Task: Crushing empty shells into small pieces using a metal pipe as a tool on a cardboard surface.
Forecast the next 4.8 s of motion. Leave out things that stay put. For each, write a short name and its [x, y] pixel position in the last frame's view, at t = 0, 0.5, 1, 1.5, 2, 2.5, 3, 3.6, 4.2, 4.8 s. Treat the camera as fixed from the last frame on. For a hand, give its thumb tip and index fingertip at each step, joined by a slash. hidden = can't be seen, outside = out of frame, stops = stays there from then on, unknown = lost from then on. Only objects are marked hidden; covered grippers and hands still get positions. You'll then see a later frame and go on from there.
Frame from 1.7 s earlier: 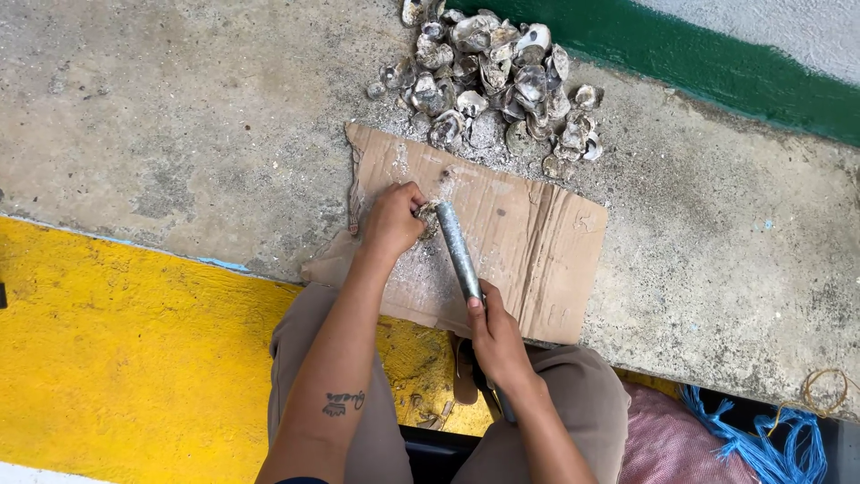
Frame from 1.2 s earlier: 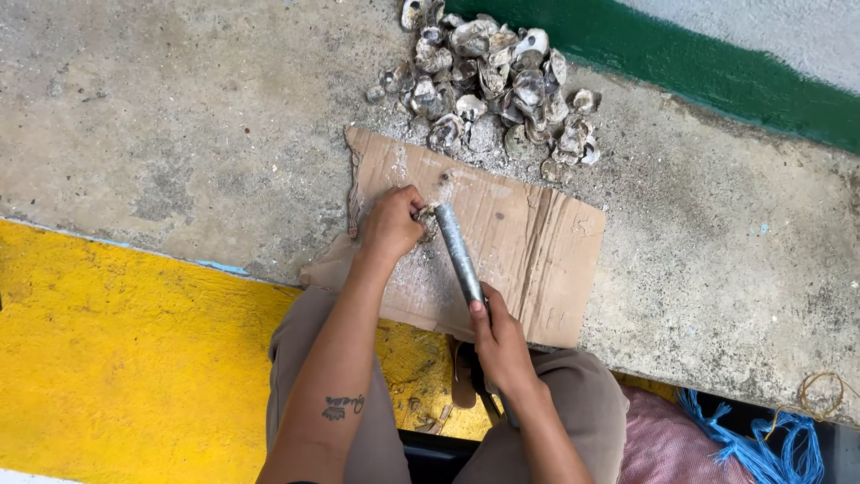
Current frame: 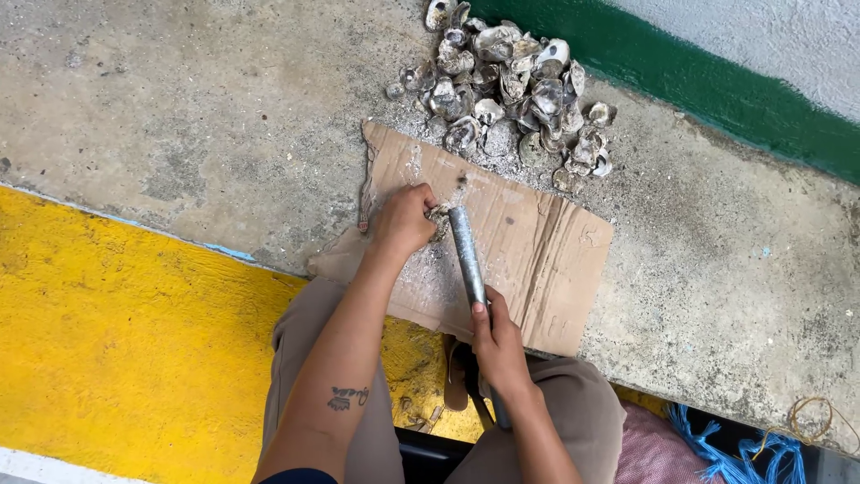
metal pipe with a spike: [481, 317] [479, 317] [481, 320] [489, 315] [489, 317] [482, 322] [481, 323] [493, 315] [488, 326] [516, 328]
mottled brown and white oyster shell: [438, 222] [437, 220] [435, 223] [439, 222] [436, 224] [436, 226] [437, 223] [440, 221] [442, 228] [403, 255]
left hand: [426, 223]/[431, 206] [426, 223]/[430, 206] [424, 223]/[430, 206] [424, 224]/[430, 207] [426, 226]/[429, 209] [429, 229]/[431, 212] [432, 228]/[429, 210] [435, 228]/[431, 210] [439, 232]/[435, 214] [400, 257]/[401, 234]
right hand: [479, 304]/[481, 287] [477, 305]/[478, 289] [486, 302]/[474, 292] [494, 308]/[481, 292] [494, 307]/[484, 288] [477, 305]/[480, 289] [473, 308]/[477, 292] [489, 307]/[492, 290] [483, 310]/[486, 293] [522, 315]/[515, 304]

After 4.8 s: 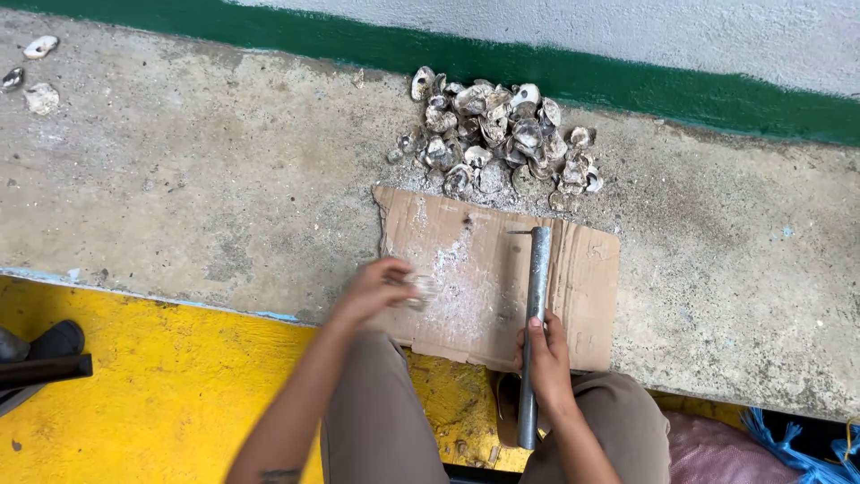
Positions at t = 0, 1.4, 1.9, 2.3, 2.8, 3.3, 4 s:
metal pipe with a spike: [533, 336] [512, 326] [519, 326] [510, 338] [503, 328] [505, 331] [516, 314]
greenish-grey oyster shell: hidden hidden [470, 205] [439, 234] [437, 250] [442, 246] [449, 246]
left hand: [415, 291]/[414, 271] [503, 159]/[508, 153] [469, 186]/[472, 195] [448, 240]/[441, 227] [438, 265]/[425, 240] [440, 259]/[434, 235] [443, 258]/[439, 235]
right hand: [534, 323]/[529, 315] [506, 313]/[507, 301] [515, 311]/[511, 300] [507, 317]/[499, 308] [492, 317]/[494, 298] [496, 321]/[502, 303] [503, 316]/[516, 294]

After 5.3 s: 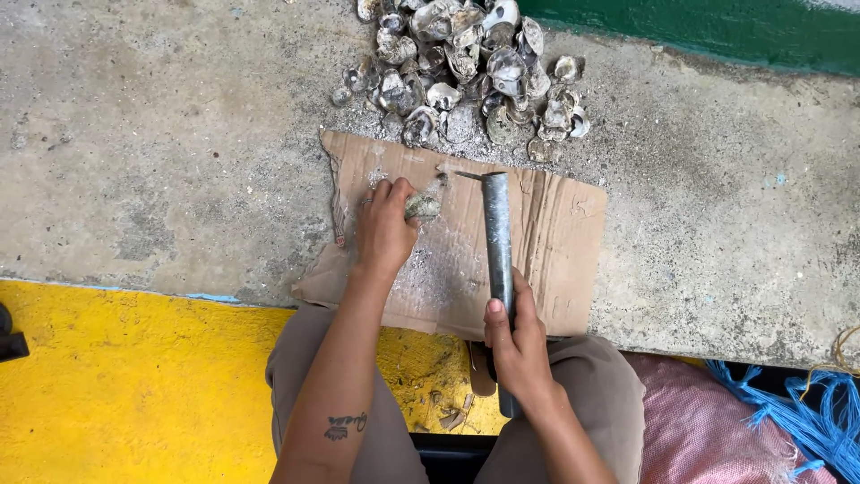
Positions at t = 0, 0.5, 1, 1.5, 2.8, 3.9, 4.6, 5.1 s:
metal pipe with a spike: [503, 293] [495, 297] [484, 308] [486, 308] [489, 289] [479, 302] [504, 282] [504, 284]
right hand: [488, 302]/[503, 270] [483, 298]/[494, 265] [477, 296]/[488, 268] [476, 304]/[484, 276] [478, 295]/[488, 264] [477, 291]/[483, 266] [491, 295]/[498, 266] [492, 294]/[500, 265]

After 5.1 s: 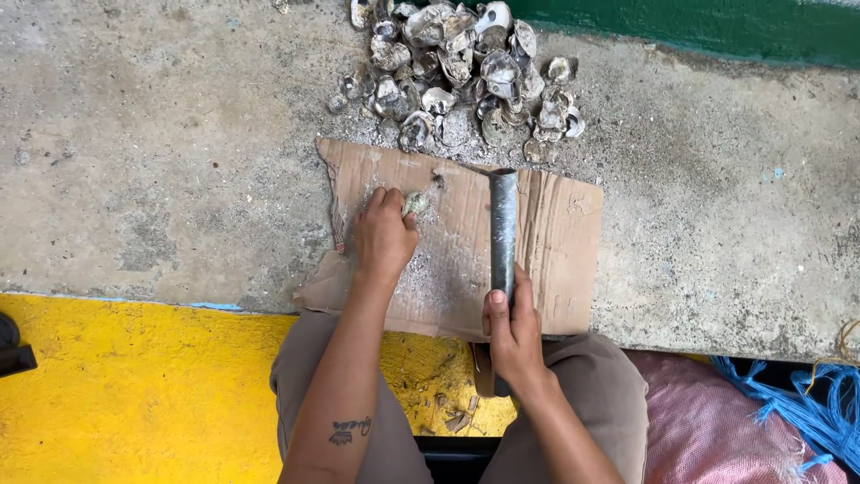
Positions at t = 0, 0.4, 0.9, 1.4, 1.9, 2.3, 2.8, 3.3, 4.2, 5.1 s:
metal pipe with a spike: [503, 281] [498, 280] [497, 284] [488, 300] [479, 301] [495, 320] [486, 323] [490, 338] [493, 323] [507, 320]
greenish-grey oyster shell: [415, 204] [412, 205] [415, 205] [413, 213] [414, 207] [420, 226] [414, 226] [408, 242] stops
left hand: [411, 216]/[400, 206] [408, 218]/[399, 206] [409, 220]/[400, 208] [413, 238]/[401, 229] [414, 222]/[403, 188] [412, 243]/[418, 211] [411, 245]/[418, 212] [406, 262]/[411, 233] [412, 256]/[412, 223] [413, 257]/[414, 223]
right hand: [491, 291]/[499, 262] [486, 294]/[497, 267] [484, 285]/[493, 259] [479, 296]/[486, 273] [471, 291]/[480, 267] [486, 308]/[490, 283] [481, 313]/[486, 287] [482, 327]/[486, 300] [488, 322]/[494, 291] [499, 325]/[510, 295]

